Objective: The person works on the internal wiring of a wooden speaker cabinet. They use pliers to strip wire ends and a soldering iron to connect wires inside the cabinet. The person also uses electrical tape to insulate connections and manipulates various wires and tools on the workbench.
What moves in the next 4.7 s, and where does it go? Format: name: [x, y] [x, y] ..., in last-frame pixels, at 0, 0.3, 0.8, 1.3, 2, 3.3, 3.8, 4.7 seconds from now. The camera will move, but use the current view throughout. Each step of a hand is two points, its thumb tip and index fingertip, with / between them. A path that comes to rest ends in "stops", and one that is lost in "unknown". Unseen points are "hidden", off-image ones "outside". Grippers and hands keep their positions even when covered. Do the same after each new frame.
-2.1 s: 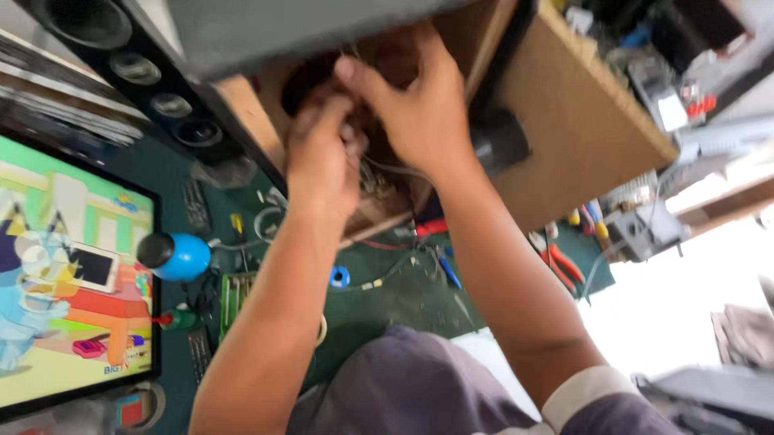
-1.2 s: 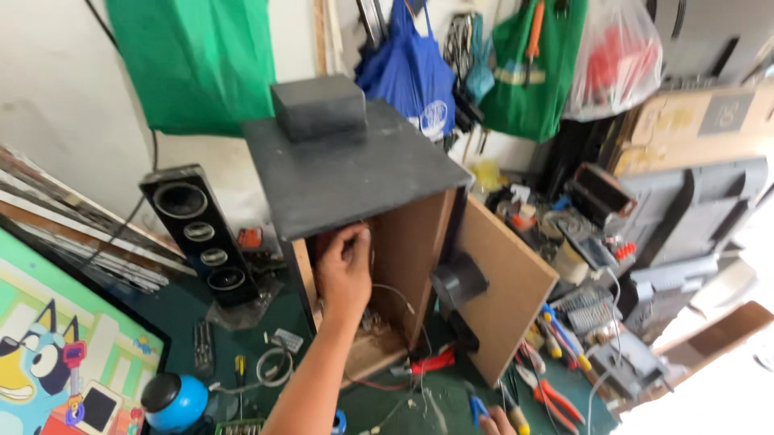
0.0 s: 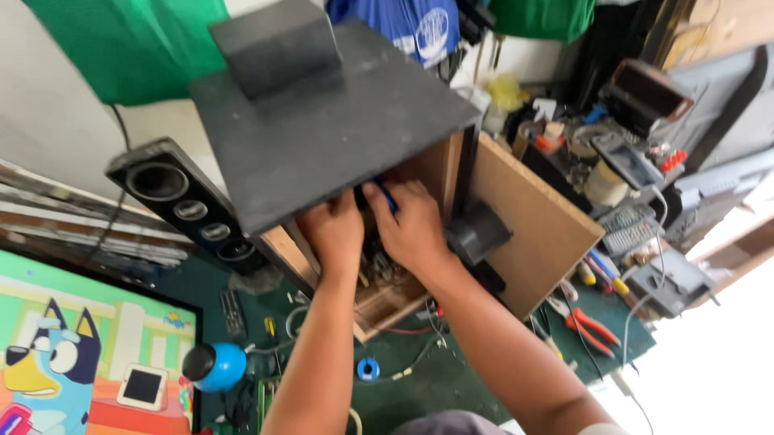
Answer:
blue-handled cutting pliers: [386, 197] [387, 190] [387, 184] [388, 185] [389, 188] hidden [484, 365] [484, 365]
thin speaker wires: hidden hidden hidden hidden [369, 190] [374, 198] [366, 191] [359, 213]
left hand: [340, 186]/[339, 181] [341, 172]/[342, 169] [349, 166]/[347, 163] [354, 159]/[347, 150] [362, 153]/[352, 147] [351, 180]/[348, 170] [354, 187]/[347, 179] [351, 235]/[361, 233]
right hand: [368, 195]/[381, 203] [367, 187]/[380, 194] [368, 180]/[382, 197] [373, 167]/[378, 205] [397, 144]/[394, 184] [412, 308]/[412, 296] [377, 192]/[373, 179] [375, 224]/[372, 225]

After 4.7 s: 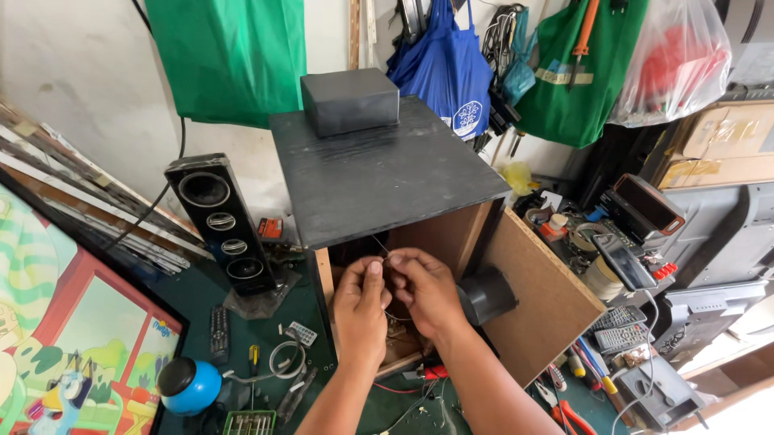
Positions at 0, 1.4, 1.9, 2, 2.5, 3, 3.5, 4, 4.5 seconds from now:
thin speaker wires: [385, 254] [388, 253] [403, 241] [401, 241] [400, 246] stops
left hand: [374, 272]/[382, 272] [383, 269]/[386, 261] [397, 253]/[399, 253] [393, 253]/[397, 256] [391, 254]/[397, 257] [396, 258]/[405, 257] [403, 259]/[407, 256] [397, 262]/[405, 260] [404, 263]/[408, 259]
right hand: [395, 267]/[393, 267] [398, 265]/[394, 270] [411, 247]/[408, 259] [411, 251]/[406, 262] [410, 271]/[405, 258] [416, 258]/[406, 249] [416, 255]/[414, 255] [417, 267]/[416, 260] [415, 262]/[413, 267]

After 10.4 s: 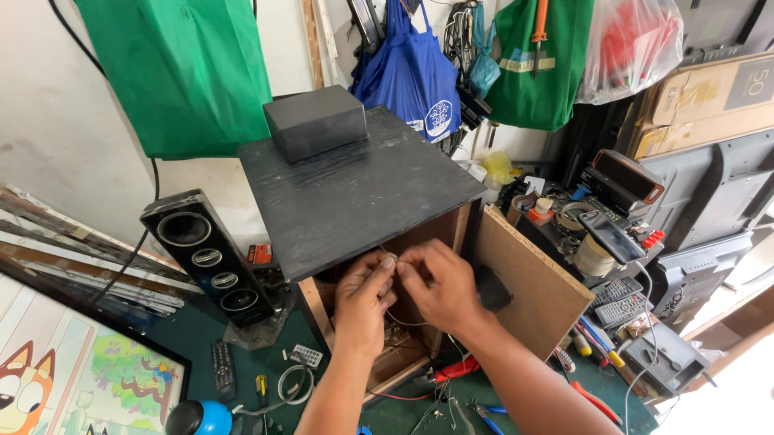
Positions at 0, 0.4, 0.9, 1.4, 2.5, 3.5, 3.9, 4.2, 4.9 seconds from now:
thin speaker wires: [393, 256] [394, 259] [379, 266] hidden [386, 252] stops
left hand: [392, 270]/[393, 268] [394, 272]/[394, 263] [380, 290]/[376, 279] [373, 271]/[368, 268] [400, 292]/[376, 280] outside outside outside outside
right hand: [405, 271]/[404, 269] [404, 270]/[402, 268] outside [561, 427]/[561, 425] [478, 259]/[490, 256] outside outside outside outside

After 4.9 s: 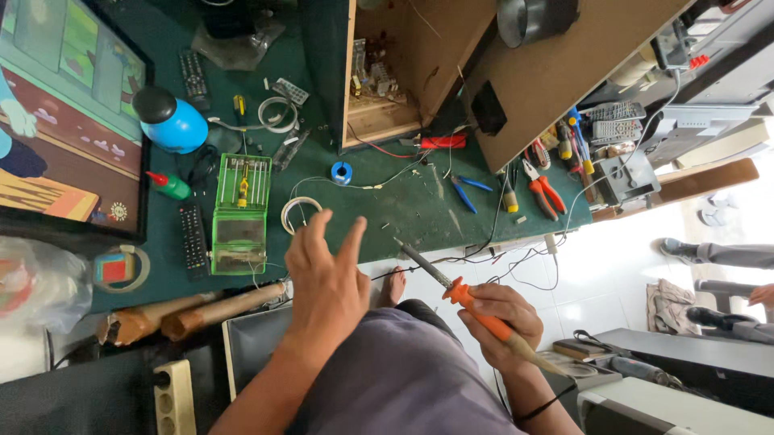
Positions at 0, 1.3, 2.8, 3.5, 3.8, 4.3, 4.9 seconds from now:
orange soldering iron: [469, 302] [512, 258] [500, 140] [587, 59] [575, 66] [561, 24] outside
blue solder spool: [342, 173] [342, 170] [408, 198] [392, 38] [388, 13] [405, 26] [399, 46]
left hand: [353, 280]/[372, 237] [351, 183]/[341, 164] [446, 192]/[427, 163] [422, 7]/[414, 20] outside outside/[428, 13] [418, 1]/[419, 12]
right hand: [463, 323]/[475, 316] [535, 273]/[509, 262] [494, 171]/[496, 154] [588, 86]/[612, 66] [585, 85]/[589, 81] [572, 41]/[575, 35] [541, 17]/[552, 5]

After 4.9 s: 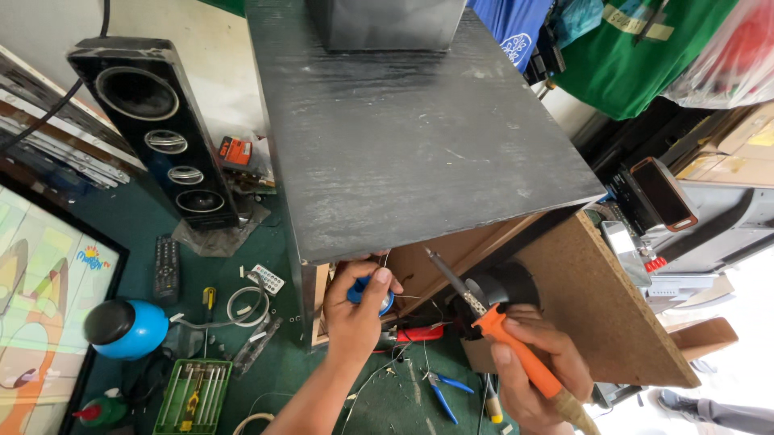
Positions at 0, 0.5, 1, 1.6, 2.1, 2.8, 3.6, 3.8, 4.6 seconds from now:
orange soldering iron: [496, 326] [479, 306] [475, 304] [470, 302] [471, 302] [470, 301] [474, 302] [480, 305] outside
blue solder spool: [369, 295] [368, 294] [368, 293] [368, 293] [369, 291] [369, 289] [371, 289] [371, 290] [388, 297]
right hand: [503, 351]/[513, 335] [481, 324]/[492, 311] [477, 325]/[489, 309] [475, 323]/[483, 309] [475, 322]/[484, 310] [475, 322]/[484, 309] [480, 322]/[488, 310] [486, 323]/[495, 313] outside

